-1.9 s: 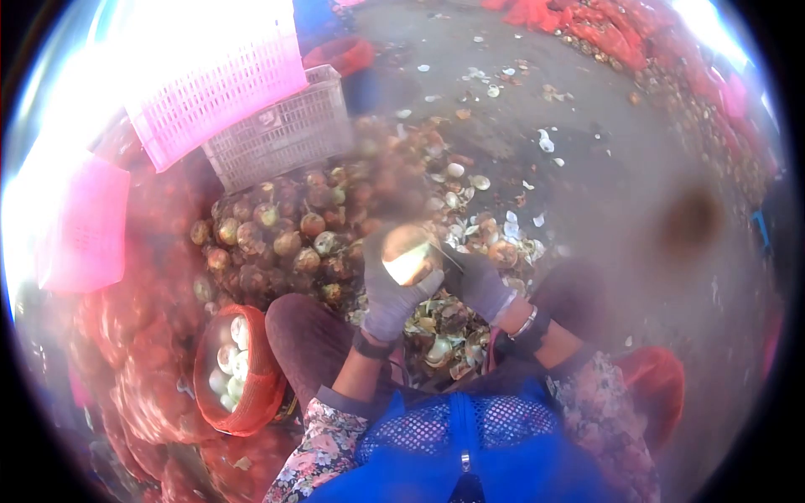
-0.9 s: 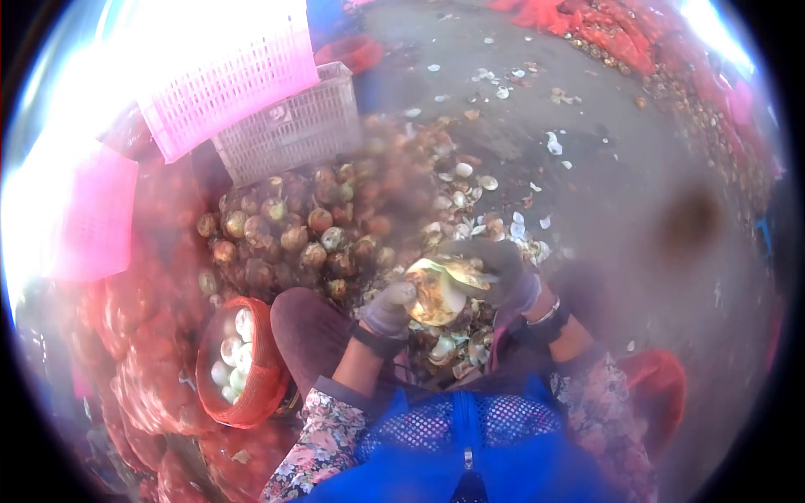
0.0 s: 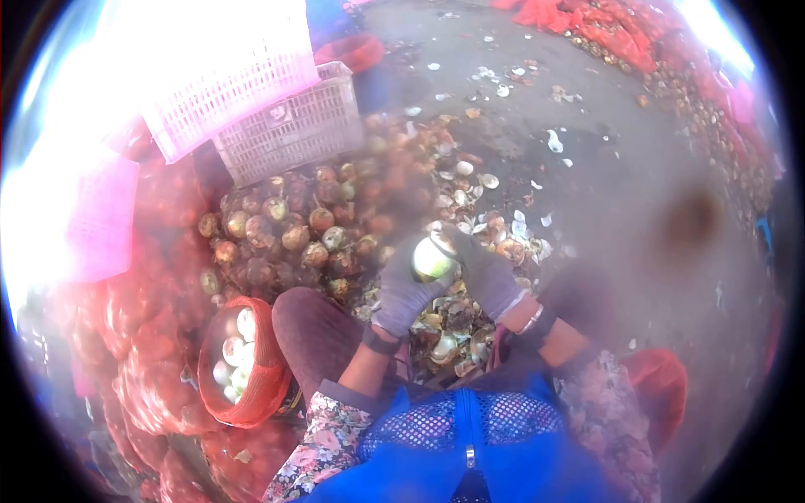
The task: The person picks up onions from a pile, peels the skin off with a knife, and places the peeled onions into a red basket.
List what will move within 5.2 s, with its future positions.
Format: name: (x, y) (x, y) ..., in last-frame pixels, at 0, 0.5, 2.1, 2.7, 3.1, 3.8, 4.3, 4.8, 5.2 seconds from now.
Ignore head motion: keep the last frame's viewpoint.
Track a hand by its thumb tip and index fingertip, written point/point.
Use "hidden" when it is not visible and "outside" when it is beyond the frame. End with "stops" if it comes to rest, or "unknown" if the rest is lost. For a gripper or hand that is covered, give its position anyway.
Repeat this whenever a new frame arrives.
medium yellow onion: (434, 258) (446, 255) (388, 237) hidden hidden hidden hidden hidden hidden
large orange-skinned onion: hidden hidden hidden hidden hidden (393, 180) (405, 203) (477, 198) (446, 219)
small paring knife: (445, 239) (474, 228) hidden hidden hidden hidden hidden hidden (490, 225)
left hand: (456, 273)/(429, 237) (459, 278)/(437, 235) (396, 255)/(393, 226) (563, 266)/(563, 227) (385, 201)/(368, 193) (403, 186)/(394, 161) (414, 209)/(405, 193) (472, 223)/(463, 151) (471, 249)/(438, 194)
right hand: (462, 259)/(449, 228) (467, 255)/(460, 225) (488, 242)/(487, 240) (484, 247)/(483, 243) (476, 246)/(483, 243) (488, 252)/(492, 241) (482, 243)/(480, 218) (518, 199)/(488, 202) (474, 236)/(476, 210)

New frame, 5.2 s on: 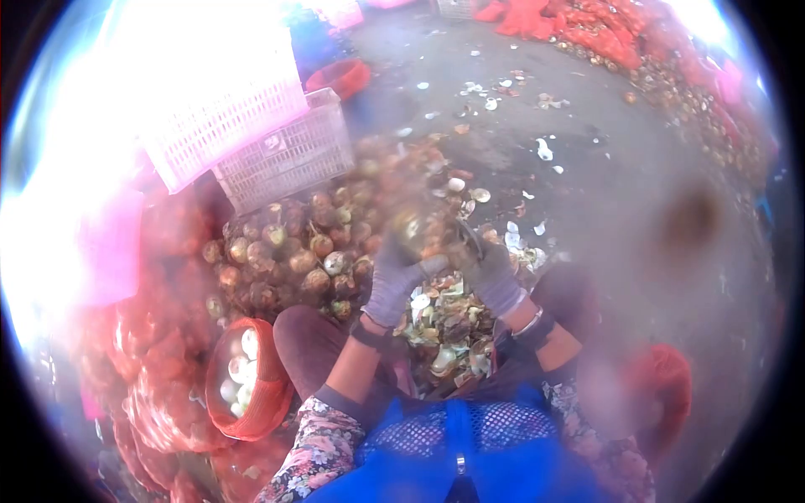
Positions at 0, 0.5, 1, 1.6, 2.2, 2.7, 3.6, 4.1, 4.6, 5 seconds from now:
large orange-skinned onion: (423, 235) (401, 280) (385, 264) (396, 266) (415, 273) (413, 279) (403, 299) (415, 275) (396, 270) (385, 266)
small paring knife: (468, 238) (451, 249) (433, 262) (434, 269) (439, 270) hidden hidden hidden (443, 259) (457, 255)
left hand: (446, 261)/(416, 212) (374, 277)/(409, 253) (385, 281)/(378, 238) (421, 295)/(374, 236) (434, 294)/(400, 241) (403, 280)/(407, 260) (373, 296)/(422, 277) (413, 280)/(416, 258) (417, 284)/(399, 253) (365, 269)/(392, 249)
right hand: (452, 248)/(454, 224) (469, 231)/(467, 205) (437, 277)/(421, 242) (433, 286)/(420, 252) (435, 285)/(421, 259) (445, 286)/(425, 255) (446, 275)/(433, 265) (464, 242)/(474, 269) (430, 268)/(425, 251) (443, 267)/(442, 256)

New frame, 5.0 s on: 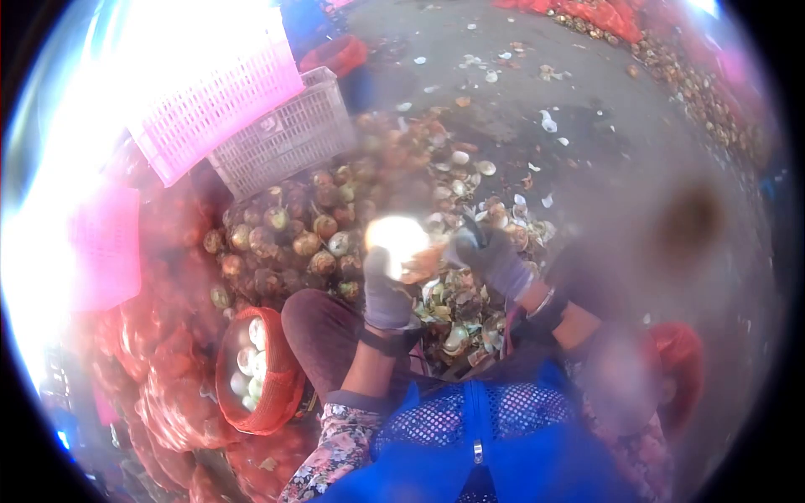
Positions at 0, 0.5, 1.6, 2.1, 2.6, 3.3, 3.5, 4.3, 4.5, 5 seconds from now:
large orange-skinned onion: (398, 245) (411, 249) (404, 254) (407, 251) (416, 252) (424, 259) (433, 260) (424, 245) (417, 240) (431, 248)
small paring knife: (472, 230) (444, 227) (484, 206) (494, 199) (447, 256) hidden hidden (479, 201) (488, 209) (458, 276)
left hand: (377, 249)/(404, 227) (391, 252)/(410, 225) (398, 247)/(406, 228) (398, 247)/(407, 227) (415, 253)/(412, 232) (412, 256)/(426, 238) (432, 265)/(427, 239) (416, 253)/(421, 229) (409, 249)/(419, 226) (424, 256)/(429, 235)
right hand: (458, 243)/(455, 231) (453, 230)/(433, 252) (471, 252)/(461, 201) (485, 233)/(477, 195) (451, 260)/(440, 226) (437, 252)/(427, 221) (443, 261)/(431, 237) (477, 241)/(476, 232) (465, 236)/(466, 207) (456, 273)/(447, 219)

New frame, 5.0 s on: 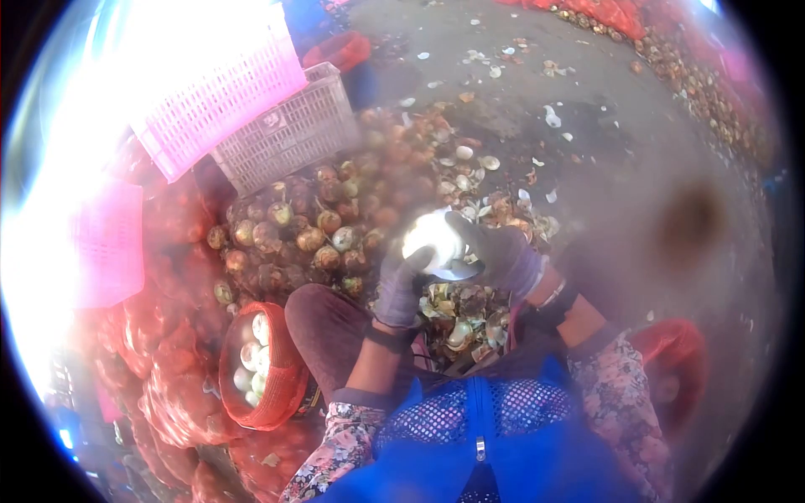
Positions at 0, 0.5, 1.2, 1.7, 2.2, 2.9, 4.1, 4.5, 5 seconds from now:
large orange-skinned onion: (434, 241) (442, 255) (436, 261) (439, 255) (411, 231) (408, 229) (408, 231) (414, 233) (427, 231)
small paring knife: (462, 269) (506, 187) (446, 250) (446, 242) (446, 233) (455, 251) (449, 249) stops
left hand: (427, 249)/(432, 228) (451, 268)/(433, 231) (434, 264)/(428, 242) (438, 268)/(429, 228) (416, 245)/(402, 218) (419, 247)/(395, 224) (418, 244)/(396, 225) (423, 247)/(391, 225) (413, 247)/(431, 229)
right hand: (459, 266)/(451, 212) (517, 195)/(504, 180) (471, 249)/(446, 223) (500, 247)/(493, 230) (465, 251)/(445, 223) (459, 262)/(440, 233) (454, 261)/(437, 236) (458, 262)/(443, 245) (443, 272)/(436, 270)

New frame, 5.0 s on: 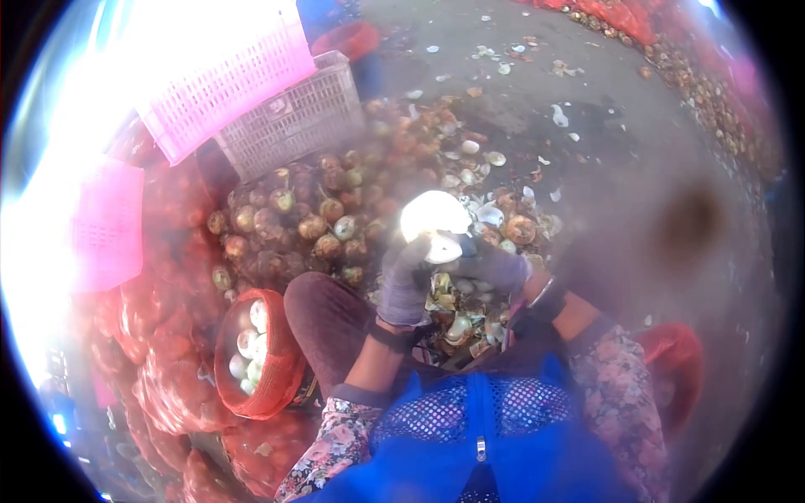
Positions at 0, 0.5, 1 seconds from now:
large orange-skinned onion: (435, 224) (433, 234) (459, 250)
small paring knife: (458, 240) (456, 251) (474, 217)
left hand: (420, 240)/(439, 222) (414, 232)/(433, 225) (455, 262)/(456, 236)
right hand: (449, 266)/(442, 264) (459, 256)/(451, 203) (475, 255)/(458, 210)

